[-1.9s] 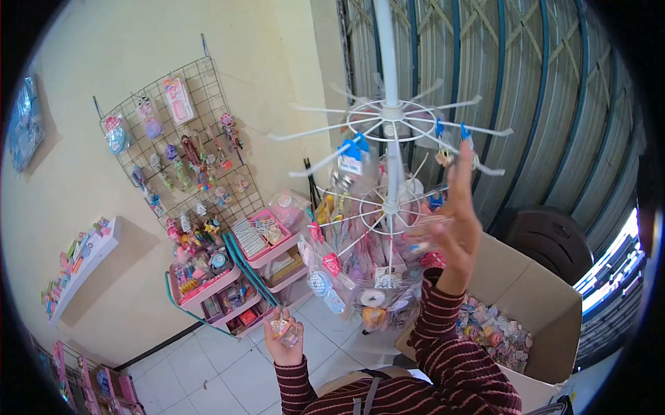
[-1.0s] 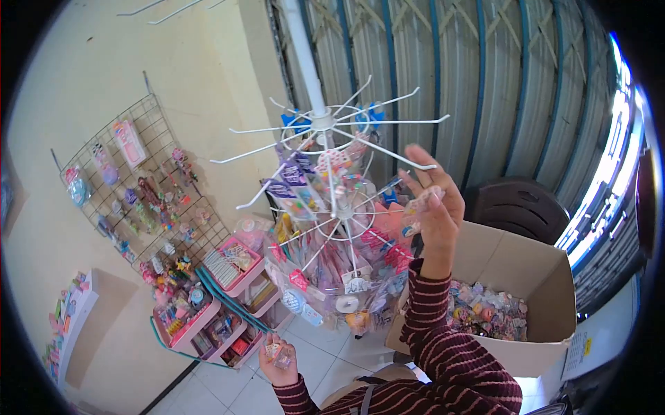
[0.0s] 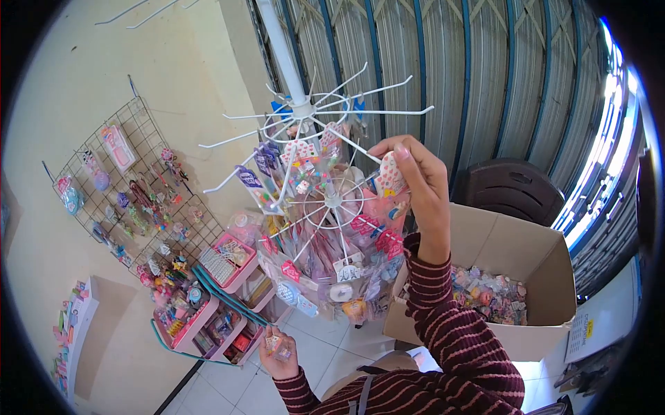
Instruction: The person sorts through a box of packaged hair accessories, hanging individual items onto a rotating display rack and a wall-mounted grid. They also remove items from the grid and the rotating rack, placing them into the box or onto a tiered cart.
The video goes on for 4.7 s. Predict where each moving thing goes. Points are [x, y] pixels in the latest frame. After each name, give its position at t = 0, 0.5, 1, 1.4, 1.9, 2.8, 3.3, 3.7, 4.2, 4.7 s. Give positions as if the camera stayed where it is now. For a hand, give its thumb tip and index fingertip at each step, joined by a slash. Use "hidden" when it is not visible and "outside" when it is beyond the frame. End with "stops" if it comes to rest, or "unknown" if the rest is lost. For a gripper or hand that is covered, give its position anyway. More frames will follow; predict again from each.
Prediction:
hair accessory packet with heart-print card: [391, 178] [327, 146] [338, 144] stops
hair accessory packet with heart-print card: [277, 344] [280, 333] [313, 323] [389, 183] [403, 177] hidden hidden hidden hidden hidden
left hand: [261, 338]/[266, 327] [245, 329]/[273, 305] [270, 323]/[306, 289] [273, 321]/[310, 293] [276, 319]/[305, 297] [454, 248]/[452, 243] [427, 283]/[420, 265] [424, 292]/[419, 278] [429, 278]/[426, 277] [445, 219]/[451, 221]
right hand: [399, 151]/[383, 160] [349, 141]/[351, 136] [325, 317]/[323, 303] [402, 175]/[413, 155] [406, 163]/[398, 145] [491, 239]/[485, 236] [441, 268]/[438, 264] [432, 268]/[430, 262] [470, 232]/[463, 229] [500, 216]/[494, 210]

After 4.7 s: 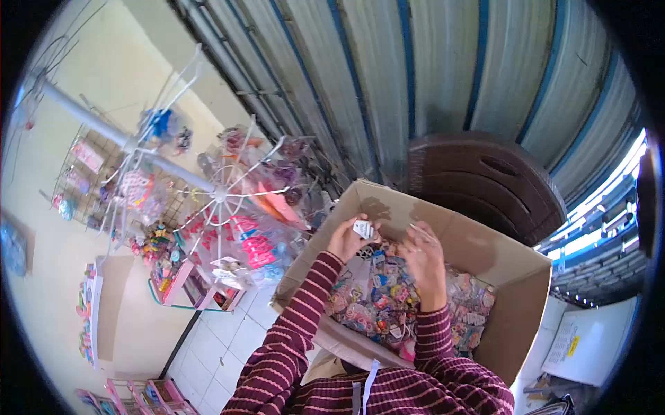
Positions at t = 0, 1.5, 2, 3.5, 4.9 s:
hair tie on a white card: [364, 230] [178, 325] [167, 325] [147, 233] [147, 224]
left hand: [353, 218]/[366, 219] [169, 312]/[169, 310] [157, 315]/[162, 310] [150, 238]/[152, 237] [163, 252]/[162, 251]
right hand: [421, 240]/[419, 225] [155, 217]/[170, 200] [172, 328]/[166, 319] [148, 234]/[151, 237] [151, 222]/[155, 219]

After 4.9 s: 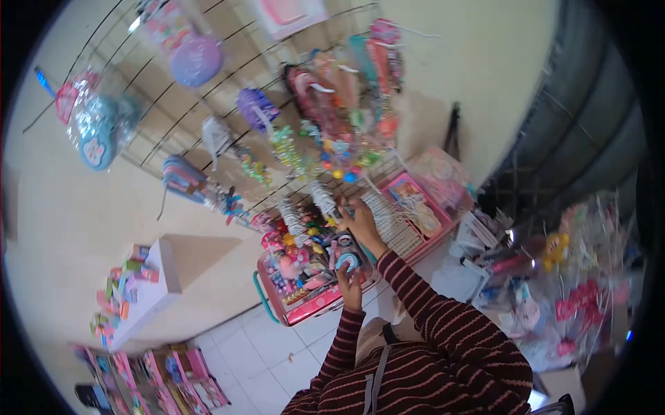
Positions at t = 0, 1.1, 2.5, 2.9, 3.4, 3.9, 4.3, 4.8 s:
pink round mirror packet with cow-print card: hidden hidden hidden [571, 314] [615, 315] hidden hidden [484, 409]
blue round mirror packet with cow-print card: hidden hidden hidden hidden [608, 316] hidden outside outside
left hand: [356, 271]/[346, 263] [530, 401]/[531, 398] [567, 318]/[563, 305] [574, 322]/[570, 309] [608, 319]/[612, 307] unknown
right hand: [343, 207]/[352, 203] [536, 403]/[538, 399] [576, 322]/[576, 317] [572, 319]/[572, 317] [619, 315]/[619, 313] unknown

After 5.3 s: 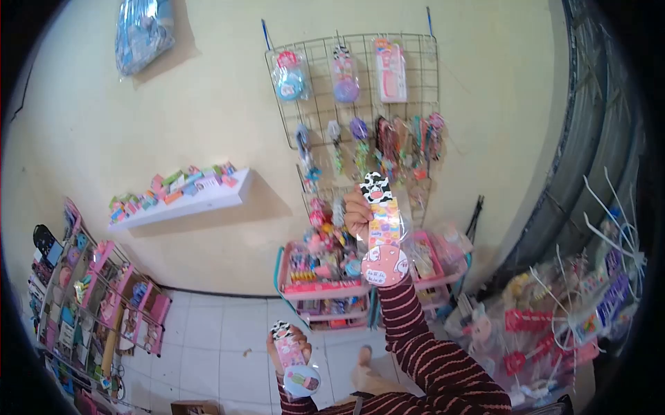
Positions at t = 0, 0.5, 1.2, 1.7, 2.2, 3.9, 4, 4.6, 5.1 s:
pink round mirror packet with cow-print card: [383, 232] [345, 75] [337, 69] [340, 68] [339, 71] [344, 76] stops
blue round mirror packet with cow-print card: [294, 361] [279, 271] [279, 259] [282, 257] [285, 257] [298, 243] [300, 252] [309, 244] [342, 215]
left hand: [271, 333]/[290, 326] [264, 245]/[279, 237] [269, 240]/[283, 232] [270, 226]/[283, 218] [273, 222]/[285, 213] [309, 165]/[316, 156] [298, 217]/[310, 208] [290, 211]/[308, 204] [325, 185]/[324, 173]
right hand: [368, 192]/[368, 198] [347, 50]/[343, 53] [337, 45]/[334, 49] [341, 47]/[336, 51] [340, 47]/[335, 52] [344, 104]/[333, 103] [359, 109]/[349, 104] [316, 134]/[322, 111] [329, 190]/[329, 190]

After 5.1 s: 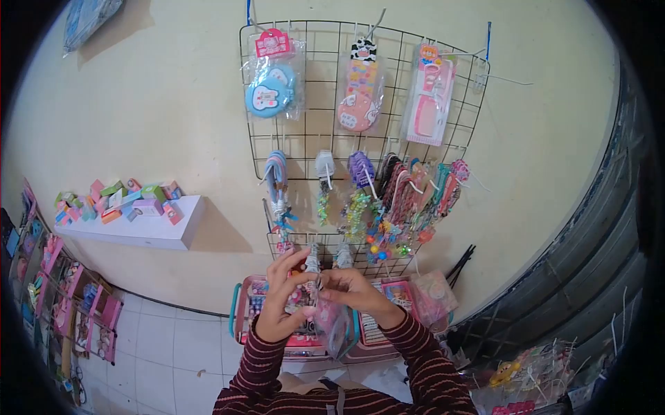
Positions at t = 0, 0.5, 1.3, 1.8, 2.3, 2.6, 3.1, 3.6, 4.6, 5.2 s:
blue round mirror packet with cow-print card: [330, 314] [398, 68] [401, 63] [357, 89] stops
left hand: [317, 306]/[314, 274] [272, 299]/[274, 283] [265, 306]/[266, 296] [271, 318]/[273, 309] [329, 384]/[334, 380] outside unknown
right hand: [319, 295]/[316, 289] [410, 32]/[408, 45] [403, 17]/[400, 26] [385, 89]/[397, 95] outside outside unknown

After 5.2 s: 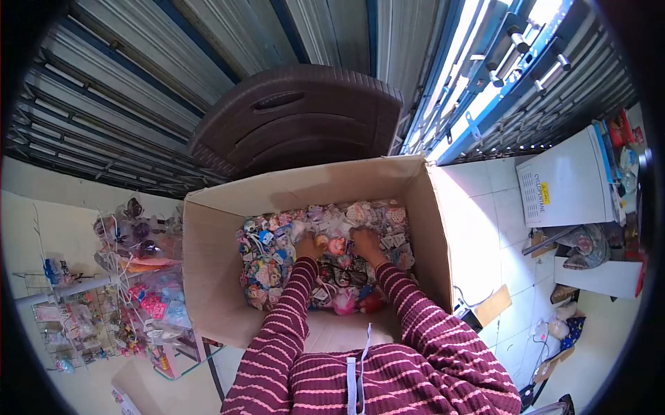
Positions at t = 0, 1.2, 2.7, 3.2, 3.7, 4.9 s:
coral plush packet with purple card: [339, 245] [159, 342] hidden hidden hidden hidden
yellow plush packet with pink card: [319, 241] [171, 354] [149, 398] [156, 403] [155, 403] hidden
left hand: [324, 244]/[313, 235] [179, 362]/[166, 351] [156, 402]/[152, 397] [163, 407]/[160, 404] [162, 406]/[159, 403] unknown
right hand: [353, 246]/[355, 236] [156, 317]/[146, 303] unknown

